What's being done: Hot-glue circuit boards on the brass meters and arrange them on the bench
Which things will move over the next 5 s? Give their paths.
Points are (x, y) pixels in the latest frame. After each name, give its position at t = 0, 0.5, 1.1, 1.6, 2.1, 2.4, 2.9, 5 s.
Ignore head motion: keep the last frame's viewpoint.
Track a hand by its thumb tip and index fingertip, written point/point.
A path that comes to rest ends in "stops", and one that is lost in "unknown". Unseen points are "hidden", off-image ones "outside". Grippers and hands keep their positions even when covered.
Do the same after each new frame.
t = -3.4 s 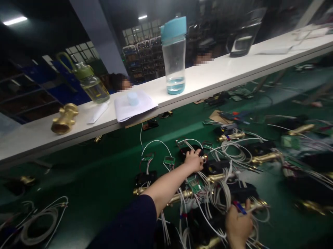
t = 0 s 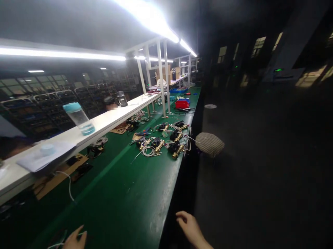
black-cased brass meter with cables: (143, 143) (143, 143) (143, 143) (143, 141) (144, 143) (136, 154) (100, 199) hidden
black-cased brass meter with cables: (158, 145) (158, 145) (158, 145) (158, 145) (156, 148) (150, 159) (123, 204) hidden
black-cased brass meter with cables: (175, 149) (175, 149) (175, 149) (174, 150) (168, 158) (163, 172) (140, 227) hidden
black-cased brass meter with cables: (177, 136) (177, 136) (177, 136) (178, 138) (176, 145) (172, 155) (153, 186) hidden
right hand: (179, 218)/(174, 215) (187, 153)/(186, 156) (177, 138)/(177, 140) (174, 142)/(176, 142) (169, 148)/(173, 149) (163, 160)/(170, 159) (141, 203)/(149, 195) (184, 124)/(181, 122)

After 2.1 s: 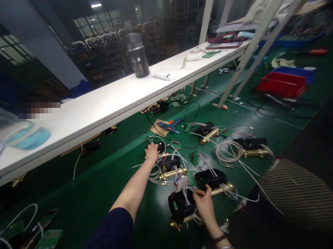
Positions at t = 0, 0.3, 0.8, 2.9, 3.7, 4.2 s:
black-cased brass meter with cables: (157, 149) (138, 165) (77, 211) hidden hidden (78, 208)
black-cased brass meter with cables: (171, 167) (155, 184) (99, 230) hidden hidden hidden
black-cased brass meter with cables: (183, 207) (163, 231) outside hidden hidden hidden
black-cased brass meter with cables: (212, 183) (193, 200) (137, 237) hidden hidden hidden
black-cased brass meter with coiled cable: (207, 131) (207, 131) (207, 131) (207, 131) (210, 139) (146, 172)
black-cased brass meter with circuit board: (251, 147) (251, 147) hidden (247, 144) (250, 147) (221, 177)
left hand: (156, 153)/(156, 147) (137, 165)/(140, 162) (83, 212)/(84, 197) (185, 169)/(180, 164) (209, 145)/(209, 143) (142, 181)/(140, 179)
right hand: (194, 192)/(202, 185) (170, 214)/(186, 201) outside/(132, 241) (260, 148)/(253, 137) (263, 151)/(258, 149) (233, 186)/(228, 179)

